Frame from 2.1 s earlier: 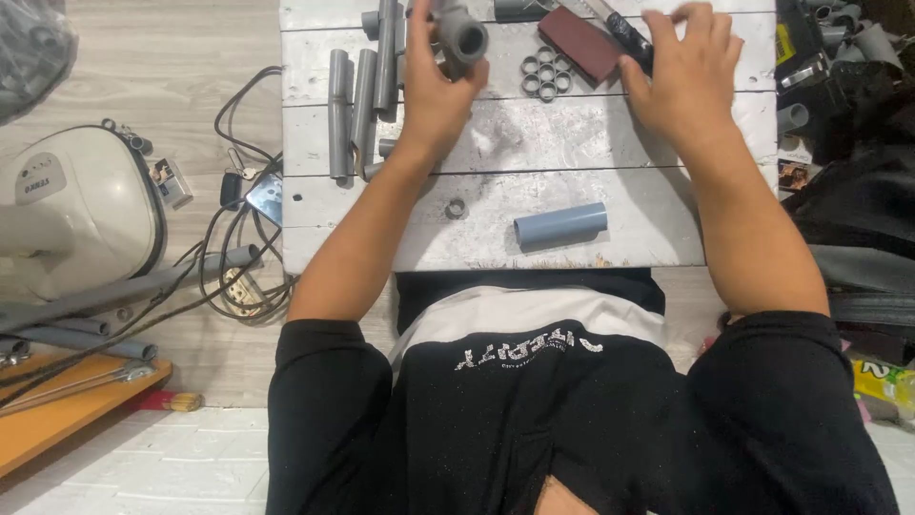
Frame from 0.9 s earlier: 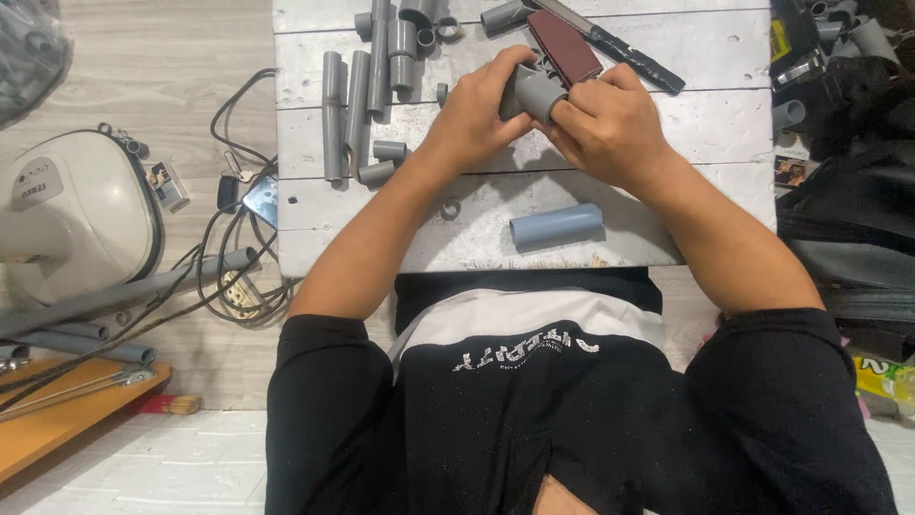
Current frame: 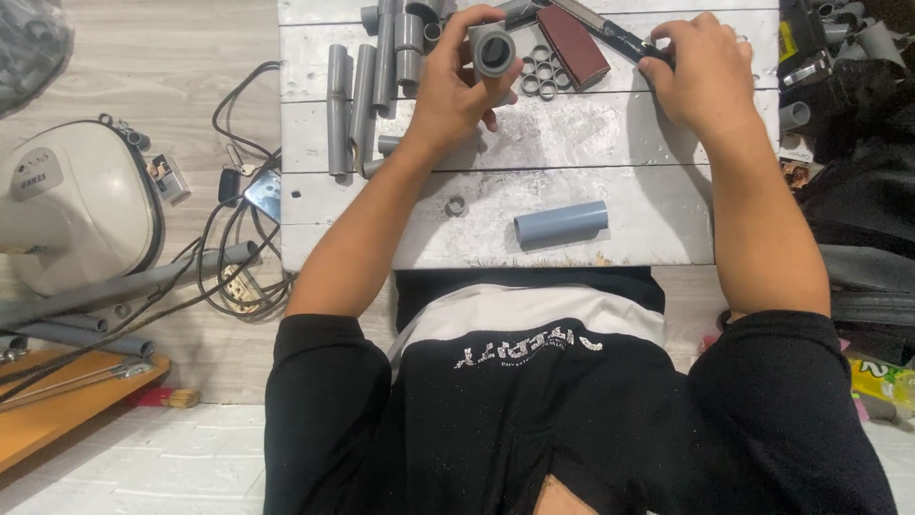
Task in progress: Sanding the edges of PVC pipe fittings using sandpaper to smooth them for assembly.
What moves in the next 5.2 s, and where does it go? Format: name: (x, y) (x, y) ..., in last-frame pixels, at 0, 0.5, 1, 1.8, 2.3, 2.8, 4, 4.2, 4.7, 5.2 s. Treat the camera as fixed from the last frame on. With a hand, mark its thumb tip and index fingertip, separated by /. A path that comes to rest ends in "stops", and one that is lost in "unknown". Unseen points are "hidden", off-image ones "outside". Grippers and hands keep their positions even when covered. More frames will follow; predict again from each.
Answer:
gray PVC elbow fitting: (489, 53) (471, 36) (487, 44) (513, 69) (504, 74) (499, 69) (506, 76) (510, 73) (511, 73) (506, 66)
reddish-brown folded sandpaper: (573, 46) (569, 39) (590, 37) (559, 67) (547, 71) (538, 59) (545, 52) (546, 49) stops
left hand: (521, 65)/(504, 22) (504, 53)/(476, 18) (520, 58)/(488, 38) (533, 79)/(511, 56) (532, 84)/(518, 63) (529, 75)/(513, 57) (534, 84)/(515, 63) (534, 83)/(513, 63) (537, 84)/(513, 60) (530, 77)/(505, 55)
right hand: (644, 59)/(656, 37) (570, 89)/(575, 49) (634, 32)/(620, 25) (554, 105)/(574, 78) (555, 107)/(549, 70) (549, 103)/(544, 61) (557, 96)/(547, 57) (558, 95)/(552, 52) stops

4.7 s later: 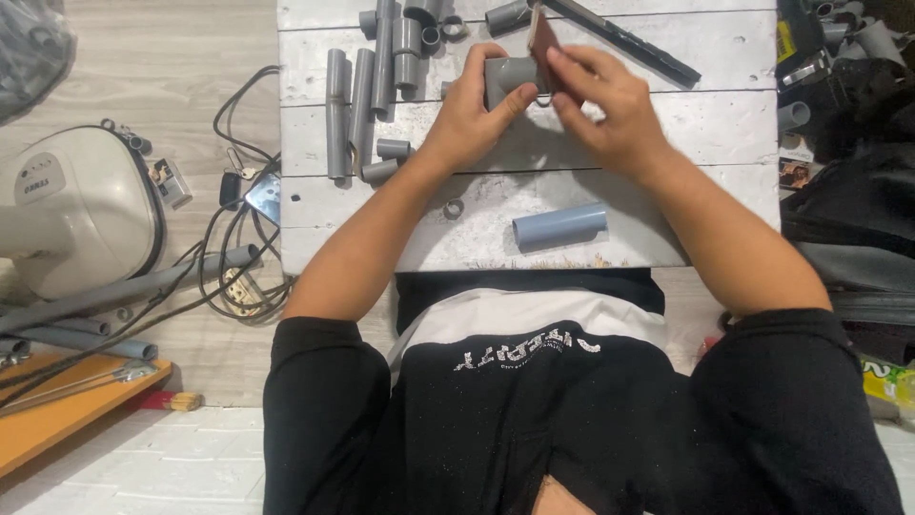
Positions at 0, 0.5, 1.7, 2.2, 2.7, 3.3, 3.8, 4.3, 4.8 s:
gray PVC elbow fitting: (508, 77) (503, 70) (502, 68) (502, 65) (494, 65) (497, 67) (505, 70) stops
left hand: (534, 88)/(510, 64) (526, 81)/(502, 59) (525, 76)/(500, 54) (524, 75)/(502, 53) (514, 69)/(497, 54) (517, 74)/(505, 54) stops

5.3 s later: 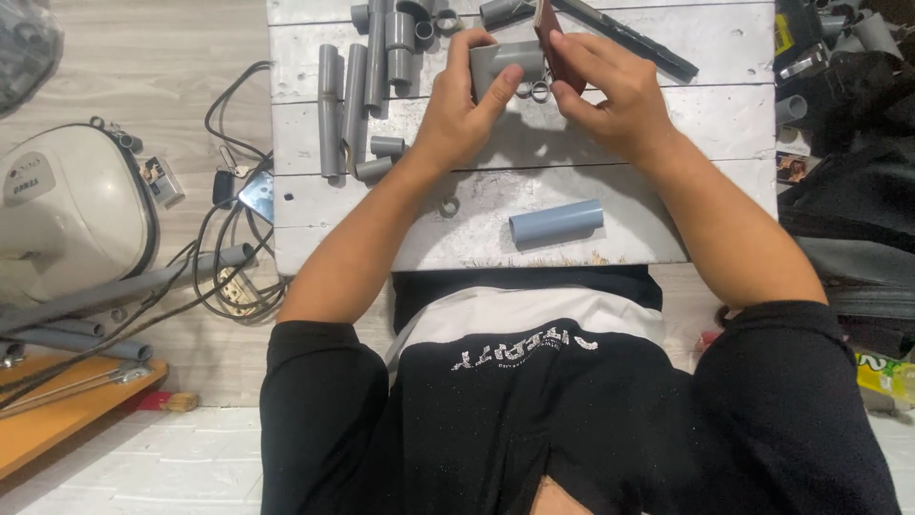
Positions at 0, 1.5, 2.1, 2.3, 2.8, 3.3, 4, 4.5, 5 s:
reddish-brown folded sandpaper: (550, 40) (545, 53) (548, 50) (550, 45) (546, 48) (549, 50) (546, 61) stops
right hand: (556, 79)/(553, 37) (547, 93)/(545, 47) (550, 88)/(566, 15) (553, 78)/(566, 11) (547, 88)/(547, 36) (549, 84)/(550, 32) (545, 93)/(551, 36) stops

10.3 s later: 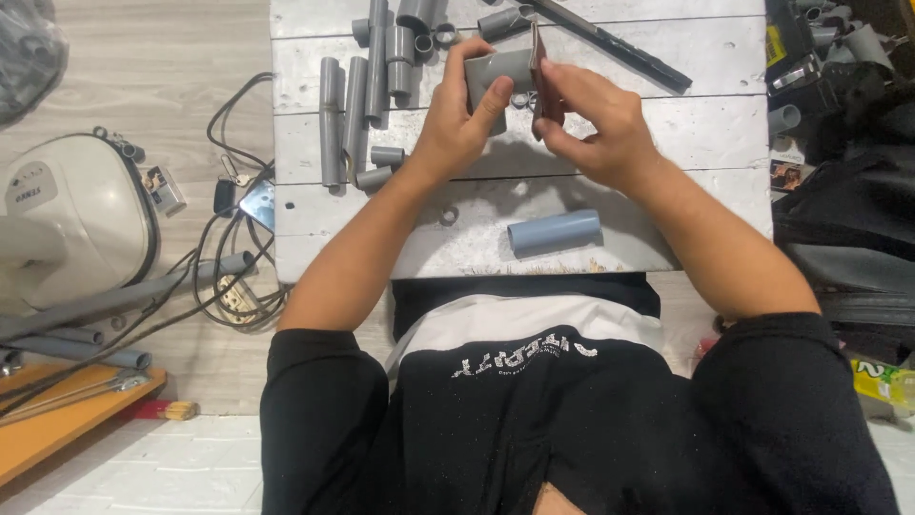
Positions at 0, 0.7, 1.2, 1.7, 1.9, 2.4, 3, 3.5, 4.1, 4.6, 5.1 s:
right hand: (539, 115)/(542, 67) (544, 109)/(548, 60) (544, 115)/(547, 65) (551, 101)/(550, 56) (544, 115)/(550, 59) (544, 110)/(545, 63) (550, 107)/(545, 58) (545, 119)/(544, 65) stops

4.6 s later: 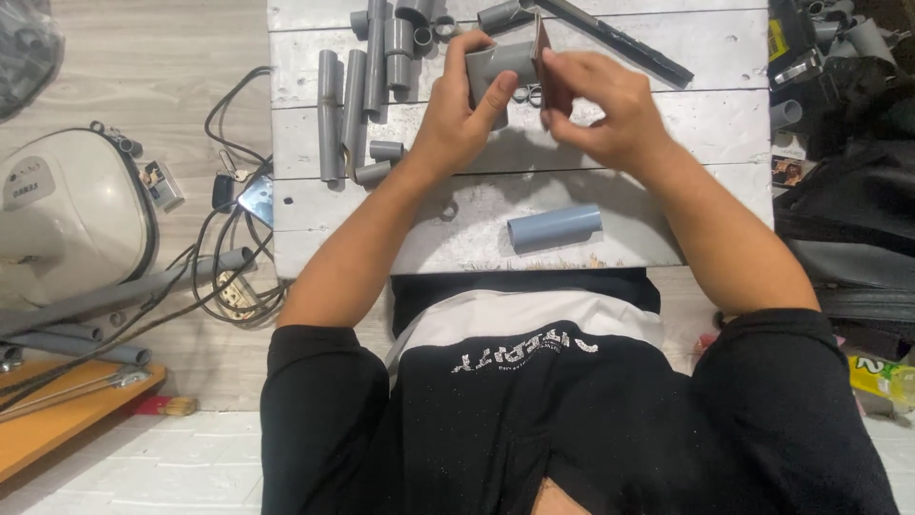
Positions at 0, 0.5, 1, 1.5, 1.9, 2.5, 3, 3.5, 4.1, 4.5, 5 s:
gray PVC elbow fitting: (495, 67) (494, 65) (495, 65) (494, 64) (494, 64) (495, 64) (490, 60) (496, 66) (514, 82) stops
left hand: (510, 76)/(495, 49) (509, 75)/(496, 47) (508, 75)/(493, 48) (507, 74)/(493, 48) (510, 74)/(494, 49) (511, 76)/(493, 48) (507, 72)/(489, 44) (510, 79)/(494, 49) (538, 107)/(507, 77) (533, 99)/(514, 62) (532, 98)/(513, 57)
right hand: (547, 107)/(544, 56) (545, 108)/(542, 52) (541, 112)/(543, 50) (542, 110)/(541, 50) (549, 101)/(541, 49) (553, 97)/(546, 39) (554, 96)/(546, 39) (554, 92)/(547, 38) (573, 91)/(561, 48) (564, 96)/(543, 61) (563, 99)/(543, 66)

